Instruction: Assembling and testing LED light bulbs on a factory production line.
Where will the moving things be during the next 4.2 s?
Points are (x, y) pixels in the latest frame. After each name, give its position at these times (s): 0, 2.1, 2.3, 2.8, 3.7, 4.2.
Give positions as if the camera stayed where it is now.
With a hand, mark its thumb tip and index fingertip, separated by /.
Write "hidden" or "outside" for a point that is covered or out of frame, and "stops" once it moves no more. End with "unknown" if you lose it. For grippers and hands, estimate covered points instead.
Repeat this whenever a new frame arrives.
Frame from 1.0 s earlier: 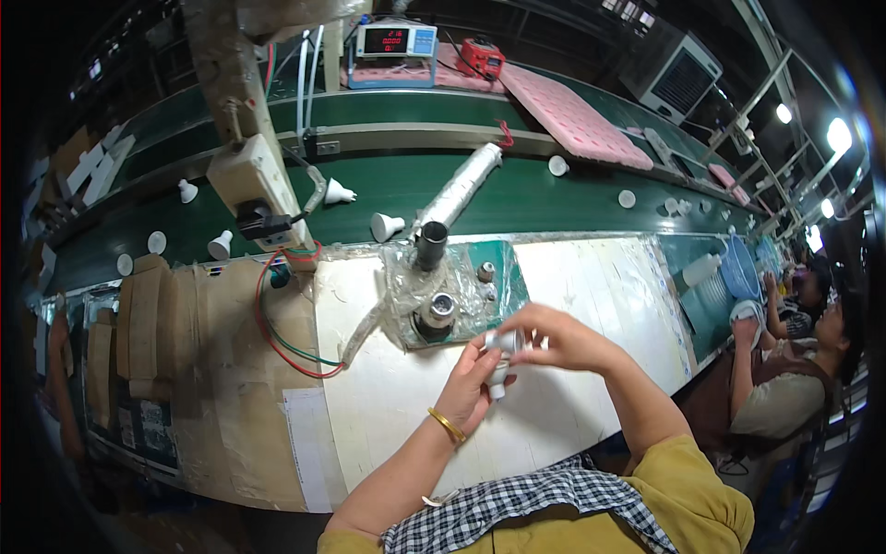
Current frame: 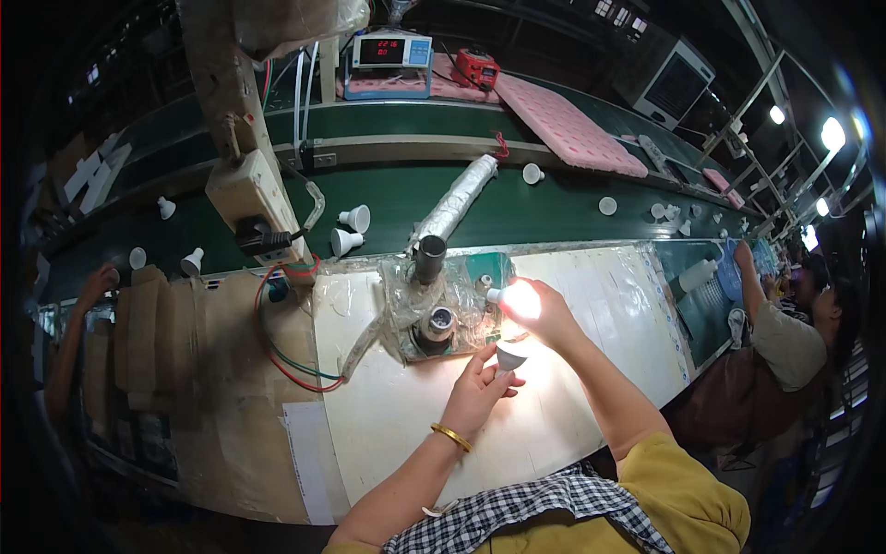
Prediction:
white LED bulb: (515, 299) hidden hidden (423, 153) (423, 153) hidden
white LED bulb: (509, 356) (497, 242) (432, 190) (432, 173) (432, 173) hidden
white LED bulb: (533, 173) (533, 173) (533, 173) (522, 280) (505, 383) (506, 398)
white LED bulb: (608, 206) (608, 206) (608, 206) (608, 206) (549, 299) (509, 294)
left hand: (511, 374)/(498, 343) (500, 373)/(507, 371) (423, 446)/(493, 467) (426, 424)/(532, 345) (498, 368)/(511, 359) (509, 400)/(517, 382)
right hand: (503, 307)/(513, 285) (484, 256)/(491, 250) (412, 211)/(420, 202) (492, 186)/(499, 171) (534, 319)/(529, 286) (510, 304)/(517, 287)

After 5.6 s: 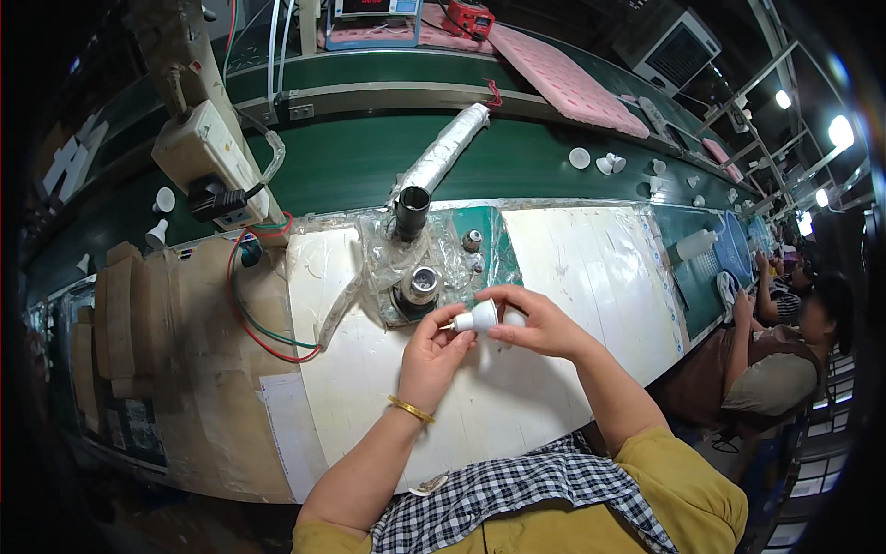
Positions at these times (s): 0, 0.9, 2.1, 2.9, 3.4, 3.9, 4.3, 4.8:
white LED bulb: (478, 319) (515, 256) (308, 187) (308, 187) (308, 187) (308, 187) (308, 187) hidden
white LED bulb: (514, 320) hidden (326, 151) stops
white LED bulb: (580, 158) (580, 158) (530, 174) (499, 322) (502, 327) (593, 273) (698, 284) (728, 293)
left hand: (472, 337)/(464, 306) (475, 346)/(469, 319) (457, 339)/(457, 319) (479, 350)/(467, 302) (479, 360)/(478, 311) (473, 345)/(475, 309) (468, 359)/(472, 321) (461, 347)/(461, 324)
right hand: (491, 336)/(479, 297) (498, 273)/(504, 239) (512, 194)/(521, 170) (478, 336)/(472, 310) (487, 330)/(478, 315) (553, 288)/(562, 262) (664, 284)/(679, 282) (700, 290)/(709, 291)

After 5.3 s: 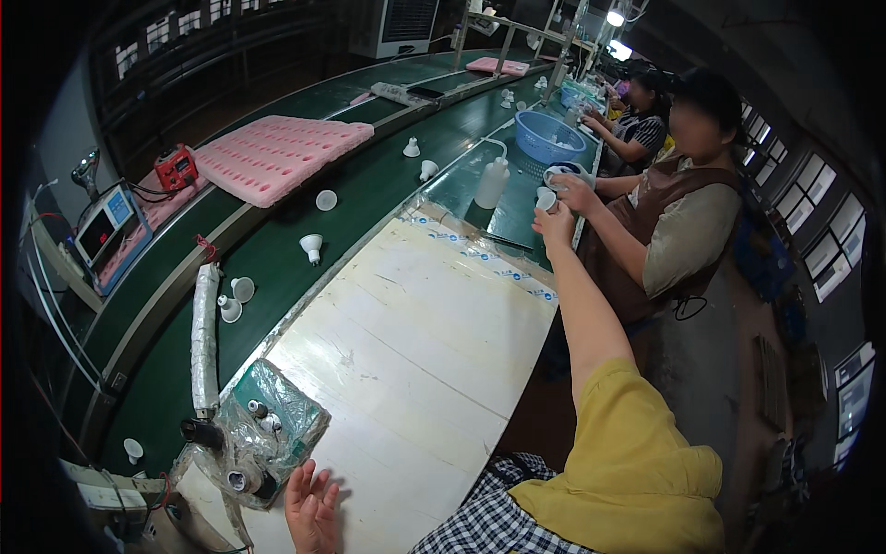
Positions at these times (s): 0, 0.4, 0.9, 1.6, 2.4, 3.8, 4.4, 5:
white LED bulb: (545, 199) (510, 204) stops
white LED bulb: (230, 309) (230, 309) (230, 309) (269, 276) (265, 308) (314, 529) (305, 504) (291, 489)
white LED bulb: (242, 289) (242, 289) (242, 289) (253, 262) hidden (313, 546) outside outside
white LED bulb: (325, 201) (325, 201) (325, 201) (325, 201) (367, 285) (270, 423) (281, 418) (275, 488)
right hand: (534, 209)/(544, 203) (542, 211)/(544, 204) (537, 188)/(542, 176) (295, 224)/(301, 203) (348, 309)/(347, 293) (296, 428)/(284, 395) (298, 424)/(279, 384) (308, 470)/(280, 457)

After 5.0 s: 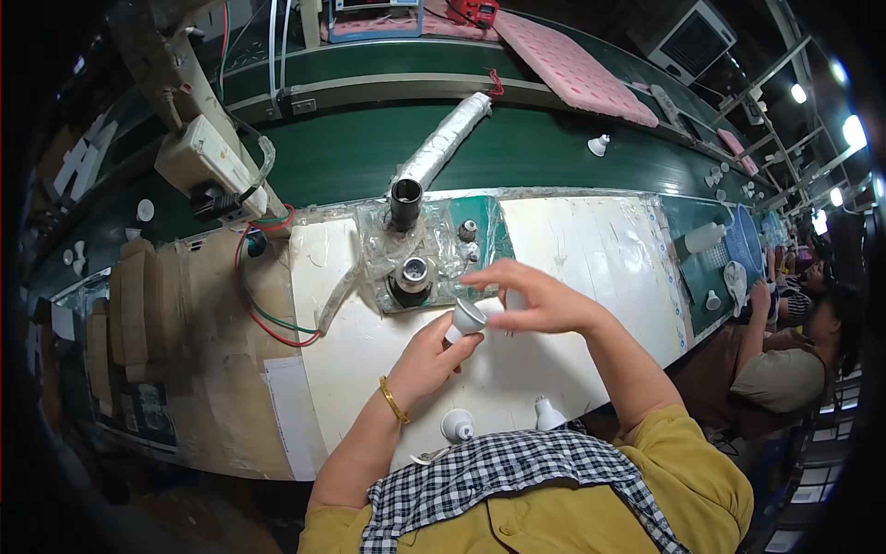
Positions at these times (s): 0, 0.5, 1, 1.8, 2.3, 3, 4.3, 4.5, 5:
white LED bulb: (465, 320) (503, 254) (501, 240) (502, 279) (521, 288) hidden hidden hidden hidden
white LED bulb: (548, 414) (550, 417) (557, 376) (470, 321) (480, 294) (503, 247) (333, 175) stops
white LED bulb: (457, 425) (457, 425) (457, 425) (457, 425) (457, 425) (522, 376) (511, 330) (498, 317) (515, 333)
white LED bulb: (598, 144) (598, 144) (598, 144) (598, 144) (598, 144) (598, 144) (487, 140) (491, 164) (499, 252)
left hand: (476, 338)/(473, 327) (534, 411)/(546, 386) (547, 407)/(547, 404) (466, 334)/(464, 311) (456, 336)/(453, 304) (509, 368)/(521, 352) (500, 323)/(514, 320) (481, 307)/(503, 308) (494, 318)/(511, 315)
right hand: (492, 316)/(474, 287) (505, 273)/(508, 239) (511, 256)/(484, 243) (501, 300)/(503, 261) (504, 303)/(502, 271) (493, 264)/(498, 232) (484, 163)/(487, 141) (486, 191)/(491, 164) (507, 275)/(502, 231)

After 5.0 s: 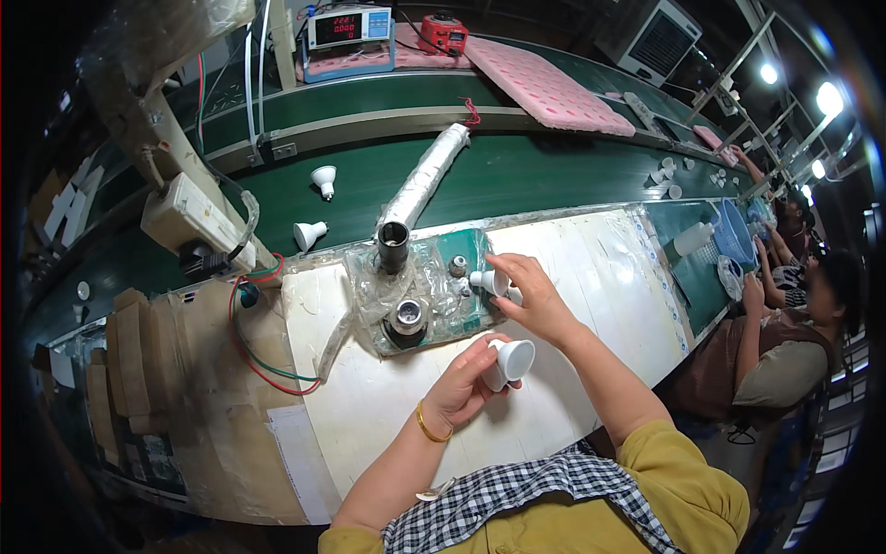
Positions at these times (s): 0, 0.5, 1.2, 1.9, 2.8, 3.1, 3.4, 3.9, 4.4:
white LED bulb: (512, 359) (509, 339) (495, 330) (487, 277) (523, 283) hidden hidden hidden hidden
white LED bulb: (489, 283) (487, 277) (523, 278) hidden hidden hidden hidden hidden hidden
white LED bulb: (494, 377) (491, 365) (484, 361) (502, 341) (510, 317) (509, 321) (496, 305) (493, 284) (492, 278)
left hand: (490, 346)/(507, 341) (492, 345)/(498, 328) (484, 342)/(486, 321) (508, 360)/(506, 328) (502, 334)/(501, 314) (501, 335)/(500, 311) (491, 336)/(483, 309) (505, 356)/(508, 334) (504, 357)/(509, 338)
right hand: (499, 302)/(490, 259) (493, 296)/(482, 254) (514, 289)/(508, 258) (487, 274)/(501, 267) (535, 293)/(524, 271) (529, 336)/(520, 295) (510, 323)/(507, 289) (496, 299)/(493, 268) (503, 301)/(485, 270)

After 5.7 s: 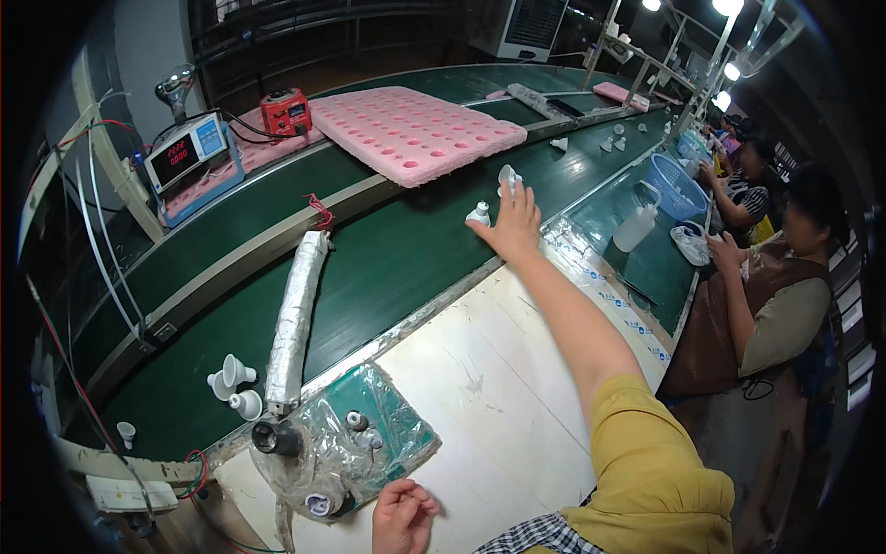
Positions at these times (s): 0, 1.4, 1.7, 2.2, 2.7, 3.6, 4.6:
white LED bulb: hidden (433, 463) (444, 494) (472, 398) (393, 424) (409, 419) (444, 454)
white LED bulb: hidden hidden (440, 519) (429, 524) (417, 512) (417, 516) (414, 431)
bunch of white LED bulbs: (490, 205) (403, 507) outside outside outside outside outside
left hand: (416, 500)/(413, 480) (374, 494)/(408, 456) (378, 510)/(401, 477) (392, 535)/(399, 503) (387, 525)/(390, 496) (387, 526)/(388, 498) (393, 517)/(403, 486)
right hand: (468, 224)/(500, 180) (439, 502)/(413, 490) (454, 510)/(413, 475) (477, 419)/(468, 396) (412, 434)/(387, 410) (413, 435)/(382, 411) (408, 437)/(422, 416)

